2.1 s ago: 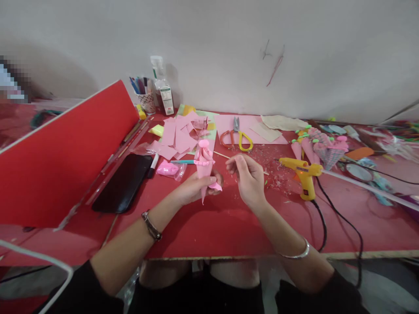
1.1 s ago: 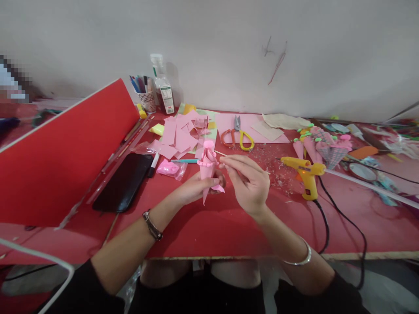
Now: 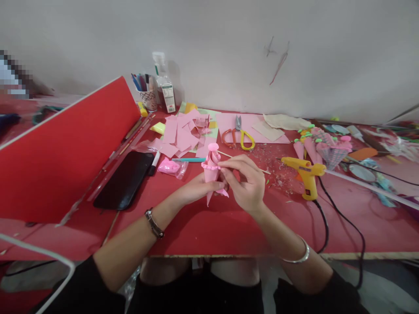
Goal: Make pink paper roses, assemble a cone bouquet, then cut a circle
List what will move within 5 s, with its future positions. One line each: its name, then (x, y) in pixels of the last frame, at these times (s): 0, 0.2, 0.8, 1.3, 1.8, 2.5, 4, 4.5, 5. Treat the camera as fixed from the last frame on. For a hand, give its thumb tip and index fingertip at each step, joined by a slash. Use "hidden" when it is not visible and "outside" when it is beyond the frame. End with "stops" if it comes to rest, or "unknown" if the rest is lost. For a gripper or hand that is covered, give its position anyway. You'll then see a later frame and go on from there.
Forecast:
pink paper cone with rose: (211, 172) (211, 172) (200, 160) (199, 160) (197, 166) (200, 167) (207, 174) stops
small lump of pink clay: (223, 192) (223, 193) (214, 172) (215, 171) (200, 188) (201, 191) (209, 200) (211, 202) (213, 200)
left hand: (227, 186)/(221, 186) (228, 186)/(222, 188) (216, 166)/(218, 169) (218, 165)/(216, 170) (204, 181)/(197, 195) (211, 185)/(198, 196) (219, 195)/(210, 206) (220, 196)/(212, 207) (223, 197)/(215, 205)
right hand: (224, 167)/(216, 167) (222, 168)/(217, 169) (218, 172)/(216, 169) (228, 163)/(224, 166) (225, 165)/(227, 167) (234, 160)/(227, 153) (219, 176)/(211, 174) (218, 175)/(214, 177) (220, 172)/(218, 175)

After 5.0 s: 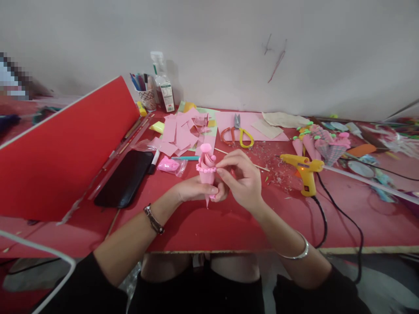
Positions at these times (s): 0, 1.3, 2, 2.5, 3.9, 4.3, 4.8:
pink paper cone with rose: (207, 171) (217, 179) (232, 164) (228, 165) (228, 168) (225, 170) (225, 176)
small lump of pink clay: (212, 195) hidden (208, 175) (207, 174) (206, 176) stops
right hand: (219, 168)/(217, 171) (207, 187)/(201, 174) (215, 174)/(220, 170) (212, 174)/(214, 167) (210, 177)/(215, 173) (212, 184)/(212, 177) (212, 182)/(214, 176)

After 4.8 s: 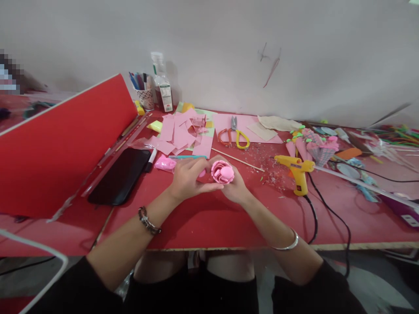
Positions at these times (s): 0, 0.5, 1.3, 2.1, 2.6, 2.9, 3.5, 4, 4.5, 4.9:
pink paper cone with rose: (222, 173) (222, 172) (219, 174) (212, 166) (212, 168) (214, 169) (212, 166) (215, 166) (221, 163) (220, 163)
small lump of pink clay: (202, 174) (202, 166) hidden (199, 165) (199, 166) (200, 168) (199, 166) (200, 166) stops
left hand: (227, 188)/(207, 176) (228, 184)/(210, 168) (225, 185)/(220, 161) (222, 176)/(216, 164) (223, 178)/(217, 165) (225, 180)/(216, 167) (224, 180)/(215, 165) (225, 182)/(217, 159) (212, 169)/(211, 158) (206, 163)/(210, 163)
right hand: (209, 178)/(211, 173) (217, 181)/(213, 171) (205, 179)/(208, 175) (222, 166)/(207, 164) (228, 162)/(207, 164) (223, 163)/(207, 163) (224, 172)/(208, 166) (224, 175)/(206, 164) (231, 162)/(210, 164) (229, 161)/(212, 167)

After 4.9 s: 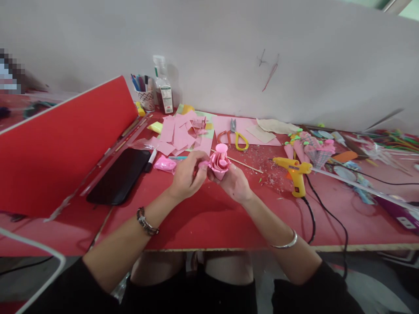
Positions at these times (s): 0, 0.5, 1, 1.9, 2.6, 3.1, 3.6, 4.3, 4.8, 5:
pink paper cone with rose: (219, 164) (219, 164) (220, 163) (221, 170) (221, 176) (214, 165) (204, 156) (207, 150) (205, 148) (202, 147)
left hand: (206, 164)/(210, 164) (198, 157)/(204, 161) (209, 161)/(207, 168) (207, 161)/(211, 161) (225, 191)/(222, 160) (221, 174)/(218, 166) (210, 155)/(205, 159) (214, 161)/(209, 168) stops
right hand: (228, 161)/(212, 168) (228, 161)/(210, 168) (229, 160)/(210, 168) (207, 172)/(211, 168) (205, 180)/(211, 171) (204, 182)/(215, 182) (201, 180)/(205, 184) (203, 174)/(205, 178) stops

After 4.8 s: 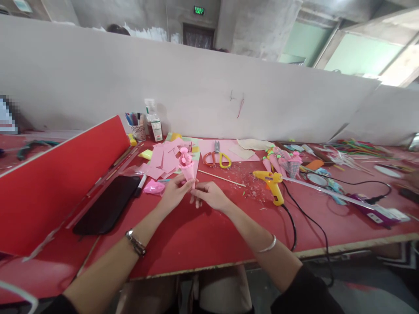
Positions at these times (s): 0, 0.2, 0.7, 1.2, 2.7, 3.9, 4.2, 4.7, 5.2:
left hand: (196, 179)/(195, 186) (195, 177)/(193, 185) (196, 178)/(193, 183) (196, 179)/(192, 185) (195, 183)/(195, 183) (196, 182)/(188, 191) (195, 182)/(189, 191) (194, 181)/(191, 187) (180, 172)/(186, 180)
right hand: (187, 192)/(192, 199) (188, 191)/(192, 197) (187, 190)/(189, 198) (189, 190)/(189, 196) (193, 193)/(193, 201) (187, 190)/(192, 201) (187, 190)/(193, 201) (187, 190)/(192, 200) (194, 185)/(191, 192)

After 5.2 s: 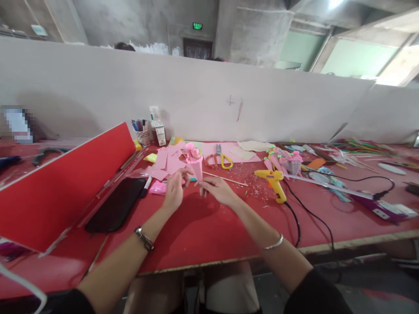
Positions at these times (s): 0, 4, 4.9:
pink paper cone with rose: (196, 167) (294, 161) (294, 161)
small lump of pink clay: hidden (194, 181) (202, 177)
plastic bag of pink clay: (158, 188) (158, 188) (168, 187)
left hand: (184, 170)/(190, 179) (200, 179)/(200, 180) (180, 193)/(182, 182)

